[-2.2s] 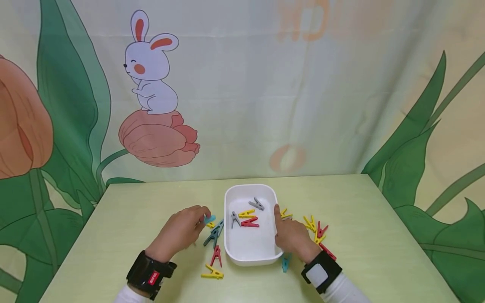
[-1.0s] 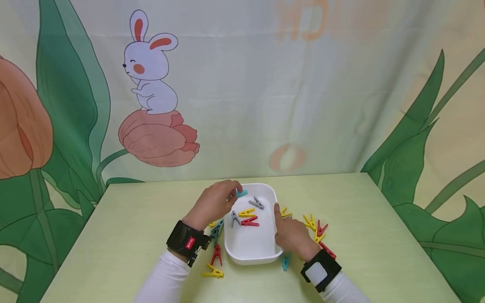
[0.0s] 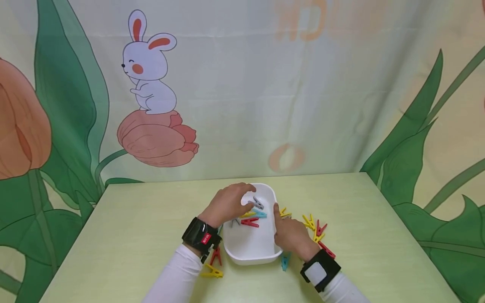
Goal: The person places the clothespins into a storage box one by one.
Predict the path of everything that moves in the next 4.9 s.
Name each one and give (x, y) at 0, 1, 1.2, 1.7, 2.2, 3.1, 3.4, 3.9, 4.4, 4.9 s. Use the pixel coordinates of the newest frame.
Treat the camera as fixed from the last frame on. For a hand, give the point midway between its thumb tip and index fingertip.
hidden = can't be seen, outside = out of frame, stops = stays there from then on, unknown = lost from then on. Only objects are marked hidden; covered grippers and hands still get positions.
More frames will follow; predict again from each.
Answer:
gray clothespin: hidden hidden hidden (191, 240) (192, 245) (187, 239) (187, 234) (197, 217) (218, 207) (231, 206)
left hand: (249, 194) (224, 202) (218, 207) (201, 225) (195, 236) (191, 231) (194, 227) (202, 213) (219, 204) (231, 204)

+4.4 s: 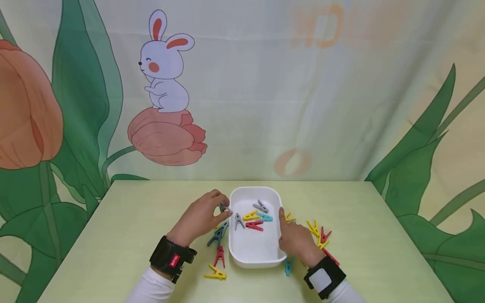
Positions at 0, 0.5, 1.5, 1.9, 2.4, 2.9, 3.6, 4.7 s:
gray clothespin: (224, 208) (238, 208) (254, 199) (255, 199) (264, 225) stops
left hand: (226, 205) (238, 206) (255, 198) (256, 196) (256, 194) (253, 190) (234, 201) (220, 239)

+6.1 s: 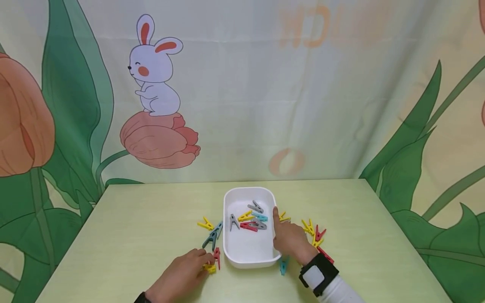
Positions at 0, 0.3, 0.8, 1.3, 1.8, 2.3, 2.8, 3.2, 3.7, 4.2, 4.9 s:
yellow clothespin: (210, 268) (203, 253) (202, 227) (213, 206) (229, 196) (237, 197) (242, 214) stops
left hand: (210, 257) (204, 245) (203, 221) (216, 202) (229, 193) (236, 194) (241, 195) (240, 195) (224, 201) (211, 213) (206, 240)

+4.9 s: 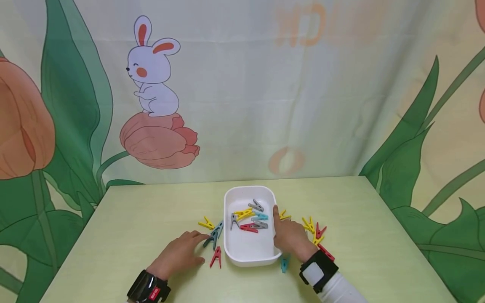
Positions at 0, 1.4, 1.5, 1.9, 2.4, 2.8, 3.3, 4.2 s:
dark teal clothespin: (211, 239) (207, 250) (206, 249) (207, 250) (205, 246) (202, 239) (202, 223) (229, 199)
left hand: (207, 239) (209, 241) (209, 239) (208, 236) (207, 235) (205, 227) (205, 213) (227, 192)

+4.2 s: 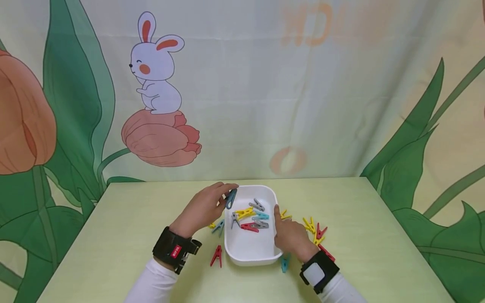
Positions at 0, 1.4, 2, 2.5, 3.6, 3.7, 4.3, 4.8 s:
dark teal clothespin: (230, 198) (248, 196) (257, 230) stops
left hand: (229, 191) (245, 191) (249, 194) (249, 198) (214, 226) (214, 230) (218, 248) (217, 254)

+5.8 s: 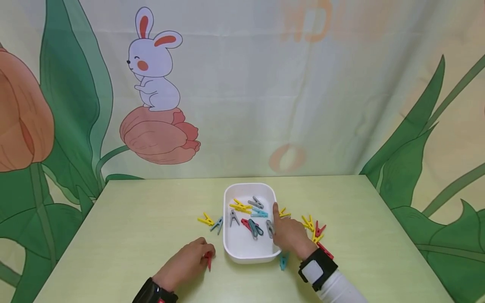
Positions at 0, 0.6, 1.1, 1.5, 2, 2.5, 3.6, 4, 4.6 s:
red clothespin: (208, 258) (197, 239) (201, 223) (211, 213) (231, 206) (243, 197) (257, 207) stops
left hand: (209, 248) (200, 231) (204, 217) (212, 206) (230, 202) (240, 193) (245, 189) (229, 187) (213, 199)

